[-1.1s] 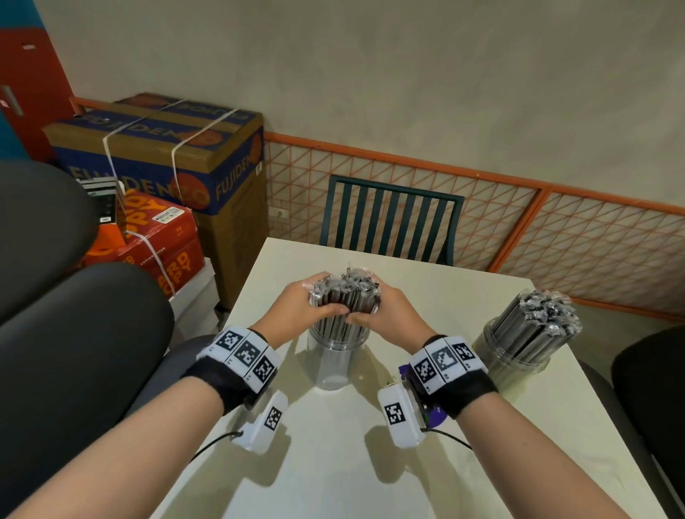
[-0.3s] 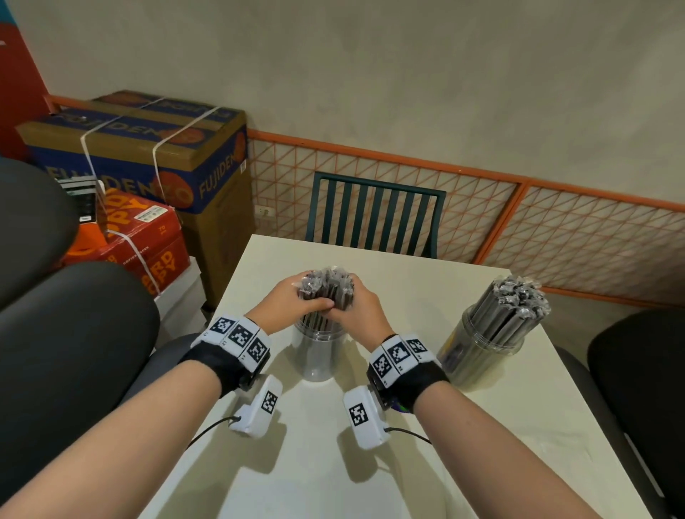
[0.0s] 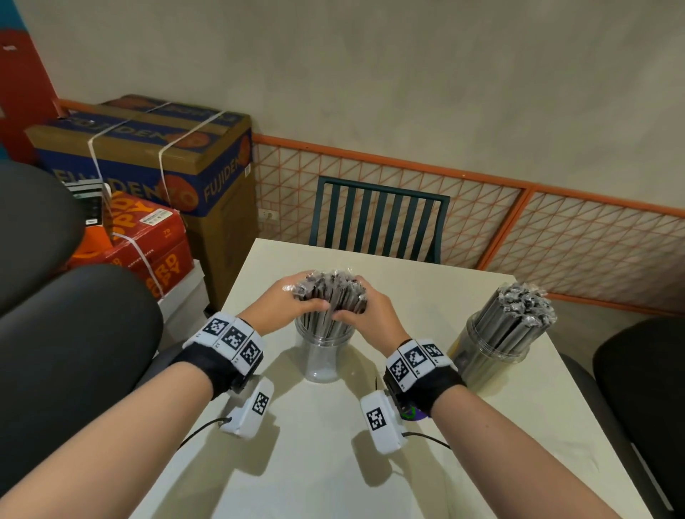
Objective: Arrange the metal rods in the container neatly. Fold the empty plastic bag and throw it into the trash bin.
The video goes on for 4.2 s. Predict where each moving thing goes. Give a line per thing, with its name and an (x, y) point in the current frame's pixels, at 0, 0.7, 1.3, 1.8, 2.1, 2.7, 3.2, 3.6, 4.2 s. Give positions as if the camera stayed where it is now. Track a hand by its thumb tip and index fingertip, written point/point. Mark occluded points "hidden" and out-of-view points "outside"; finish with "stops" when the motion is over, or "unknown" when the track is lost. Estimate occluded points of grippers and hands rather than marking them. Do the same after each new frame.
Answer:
clear plastic bag: hidden hidden hidden hidden outside outside outside outside (669, 514)
left hand: (330, 305)/(334, 280) (333, 325)/(316, 285) (333, 329)/(312, 285) (324, 333)/(295, 288) (299, 364)/(279, 362) outside outside outside/(512, 512) (602, 479)/(575, 448)
right hand: (332, 314)/(339, 281) (330, 331)/(346, 285) (338, 335)/(352, 283) (354, 342)/(372, 294) (408, 367)/(400, 347) outside outside (658, 477)/(642, 481) (598, 507)/(567, 463)

